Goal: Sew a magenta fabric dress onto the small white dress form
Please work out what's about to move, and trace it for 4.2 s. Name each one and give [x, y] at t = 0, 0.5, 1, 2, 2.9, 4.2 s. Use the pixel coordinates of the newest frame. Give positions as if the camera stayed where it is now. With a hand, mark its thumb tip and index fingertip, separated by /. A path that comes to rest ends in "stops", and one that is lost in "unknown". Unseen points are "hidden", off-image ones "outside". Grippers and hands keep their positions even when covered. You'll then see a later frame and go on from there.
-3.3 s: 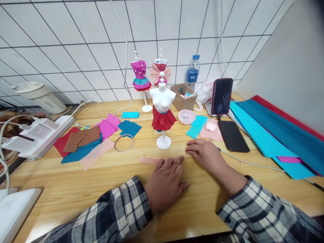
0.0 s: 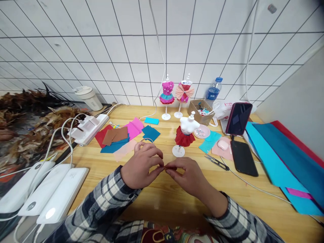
white dress form with red and teal skirt: [185, 136] [185, 136] [186, 133] [184, 143] [181, 152] [173, 154]
small peach fabric strip: [165, 167] [181, 142] [182, 135] [190, 139] [194, 150] [195, 156]
left hand: [162, 166]/[162, 168] [163, 140]/[163, 120] [188, 140]/[185, 125] [184, 141]/[186, 133] [181, 148]/[177, 134] [170, 155]/[171, 145]
right hand: [167, 171]/[164, 169] [186, 148]/[183, 148] [189, 139]/[189, 139] [194, 137]/[191, 137] [187, 146]/[185, 143] [190, 151]/[184, 152]

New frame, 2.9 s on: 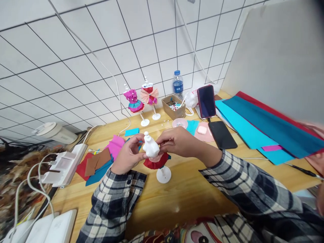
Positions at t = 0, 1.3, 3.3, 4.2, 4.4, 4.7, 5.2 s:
white dress form with red and teal skirt: [155, 157] [149, 162] [151, 183] [146, 179] [144, 173] [146, 169] [145, 169]
small peach fabric strip: [157, 155] [152, 163] [149, 181] [145, 172] [141, 168] stops
left hand: [151, 155]/[147, 142] [144, 166]/[143, 156] [141, 181]/[139, 165] [145, 173]/[140, 162] [141, 171]/[132, 157] [144, 172]/[128, 158] [144, 175]/[127, 162]
right hand: [158, 151]/[155, 148] [158, 155]/[154, 158] [148, 184]/[151, 165] [149, 164]/[152, 158] [150, 168]/[149, 162] [146, 171]/[142, 165] [159, 176]/[151, 166]

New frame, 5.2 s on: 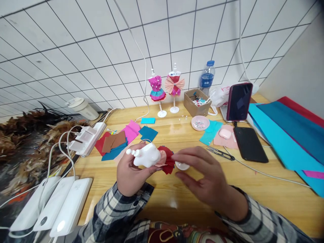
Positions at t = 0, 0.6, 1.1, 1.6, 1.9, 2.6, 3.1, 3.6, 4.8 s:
white dress form with red and teal skirt: [163, 159] [149, 158] [147, 161] [145, 164] [151, 166] [150, 169] [150, 173] [152, 165] [145, 136]
small peach fabric strip: [161, 159] [145, 156] [142, 159] [140, 163] [147, 165] [149, 169] [150, 171] [150, 165] [141, 131]
left hand: [161, 165]/[145, 148] [142, 161]/[126, 142] unknown
right hand: [179, 171]/[173, 159] [206, 160]/[203, 158] [199, 158]/[197, 158] [200, 160]/[199, 162] [179, 158]/[180, 161] [151, 176]/[152, 176] [152, 179]/[152, 179] [149, 174]/[159, 167] [160, 159]/[154, 164]

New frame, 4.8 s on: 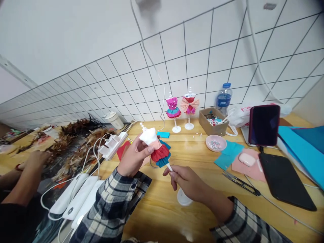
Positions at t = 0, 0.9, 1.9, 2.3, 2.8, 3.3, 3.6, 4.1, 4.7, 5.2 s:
white dress form with red and teal skirt: [158, 150] [159, 156] [156, 175] [163, 176] [160, 176] [167, 175] [169, 175] [169, 175] [169, 176] [172, 182]
small peach fabric strip: [155, 145] [157, 149] [153, 169] [160, 170] [158, 171] [164, 168] [166, 167] [167, 168] [168, 170] [170, 176]
left hand: [157, 146]/[156, 138] [153, 146]/[157, 133] [148, 165]/[154, 151] [155, 167]/[162, 157] [153, 170]/[162, 158] [162, 165]/[167, 160] [164, 164]/[168, 158] [168, 167]/[170, 160] [169, 167]/[169, 160] [173, 178]/[173, 163]
right hand: [170, 174]/[164, 178] [175, 181]/[173, 198] [211, 180]/[209, 178] [220, 186]/[217, 183] [210, 176]/[208, 178] [172, 169]/[167, 170] [173, 166]/[168, 167] [175, 170]/[168, 168] [176, 164]/[172, 164] [170, 171]/[182, 166]

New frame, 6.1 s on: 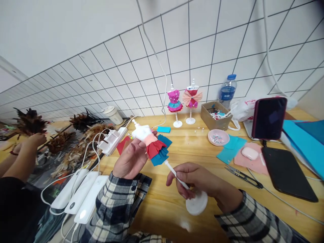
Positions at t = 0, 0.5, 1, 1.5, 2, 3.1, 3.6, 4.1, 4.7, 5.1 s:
white dress form with red and teal skirt: [154, 146] [152, 150] [165, 159] [165, 160] [162, 160] [159, 161] [163, 170] [172, 174] [169, 170] [168, 170]
small peach fabric strip: [150, 140] [148, 149] [161, 157] [162, 158] [159, 158] [155, 162] [162, 175] [171, 178] [166, 170] [164, 170]
left hand: [138, 143]/[150, 132] [148, 155]/[136, 139] [163, 159]/[144, 151] [164, 160]/[144, 153] [162, 160]/[139, 155] [161, 166]/[136, 162] [167, 181]/[151, 182] [166, 189]/[156, 174] [171, 181]/[150, 162] [167, 174]/[151, 160]
right hand: [174, 174]/[168, 187] [180, 164]/[177, 157] [176, 162]/[174, 160] [173, 168]/[172, 167] [169, 170]/[168, 169] [170, 170]/[169, 170] [175, 163]/[171, 163] [176, 163]/[177, 170] [173, 164]/[172, 167] [174, 164]/[175, 167]

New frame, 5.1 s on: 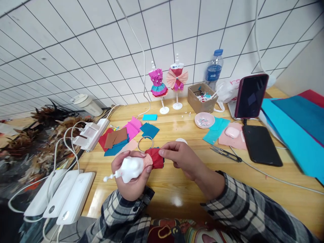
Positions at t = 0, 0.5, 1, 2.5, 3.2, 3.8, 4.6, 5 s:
white dress form with red and teal skirt: [151, 160] [146, 157] [148, 154] [155, 168] [157, 170] [156, 169] [144, 169] [135, 137]
small peach fabric strip: [147, 161] [142, 158] [146, 155] [154, 175] [155, 177] [155, 176] [141, 170] [128, 130]
left hand: [151, 164]/[129, 152] [145, 159]/[123, 149] [147, 159]/[123, 146] [149, 187]/[160, 190] [151, 190]/[161, 192] [148, 189]/[159, 191] [136, 178]/[131, 169] [120, 129]/[126, 119]
right hand: [158, 153]/[160, 155] [155, 160]/[155, 160] [155, 157]/[157, 158] [162, 160]/[163, 162] [162, 162]/[164, 163] [162, 170]/[161, 166] [176, 156]/[160, 141] [155, 164]/[153, 171]

